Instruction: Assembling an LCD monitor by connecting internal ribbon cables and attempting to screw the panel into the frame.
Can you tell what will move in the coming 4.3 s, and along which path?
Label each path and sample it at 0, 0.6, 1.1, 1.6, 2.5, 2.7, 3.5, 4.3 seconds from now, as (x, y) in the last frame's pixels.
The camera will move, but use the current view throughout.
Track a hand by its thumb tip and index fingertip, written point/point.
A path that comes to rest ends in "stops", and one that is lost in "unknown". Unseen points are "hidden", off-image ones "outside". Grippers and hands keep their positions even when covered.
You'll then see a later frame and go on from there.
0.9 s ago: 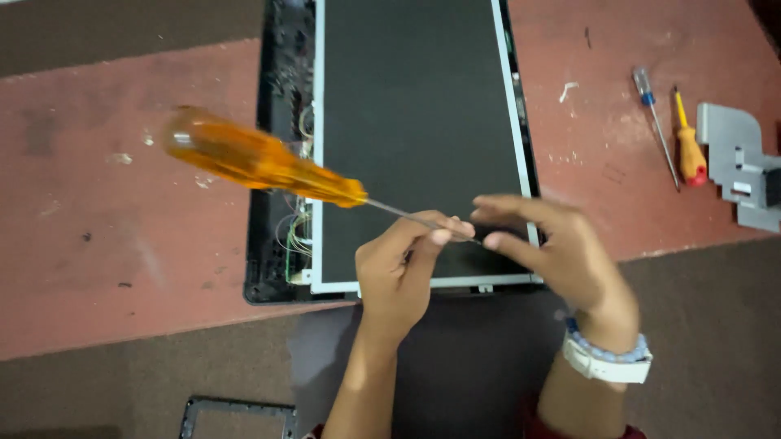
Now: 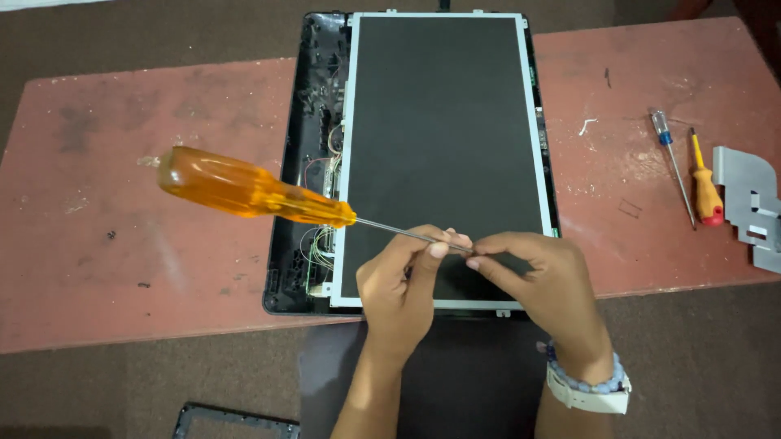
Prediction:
large orange-handled screwdriver: (281, 199) (370, 176) (512, 199) (354, 153) (420, 387) (421, 392) (409, 390) (399, 396)
tiny black screw: (472, 252) (481, 256) hidden hidden hidden (524, 235) (515, 243) (519, 245)
left hand: (438, 238)/(449, 245) (473, 242)/(474, 249) (513, 284)/(507, 294) (463, 231)/(468, 243) (470, 324)/(474, 312) (477, 313)/(467, 320) (472, 304)/(458, 321) (482, 312)/(466, 316)
right hand: (469, 256)/(468, 245) (473, 261)/(474, 243) (519, 273)/(532, 196) (532, 233)/(532, 195) (531, 223)/(518, 235) (519, 235)/(512, 241) (514, 244)/(504, 249) (520, 247)/(507, 253)

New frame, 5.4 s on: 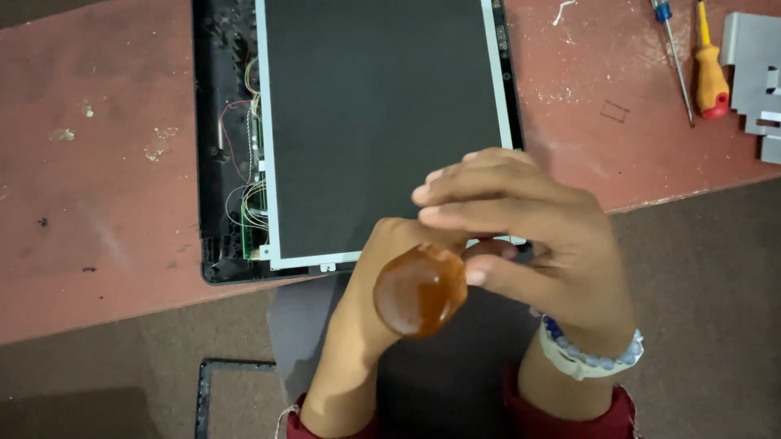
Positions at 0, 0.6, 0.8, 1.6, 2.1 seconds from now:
large orange-handled screwdriver: (423, 288) (458, 265) (461, 262) (541, 235) (545, 227)
left hand: (472, 259)/(478, 266) (448, 250)/(440, 271) (449, 250)/(445, 264) (475, 258)/(482, 250) (475, 269)/(475, 257)
right hand: (458, 266)/(429, 219) (439, 254)/(432, 252) (440, 256)/(434, 249) (472, 251)/(450, 232) (460, 259)/(463, 251)

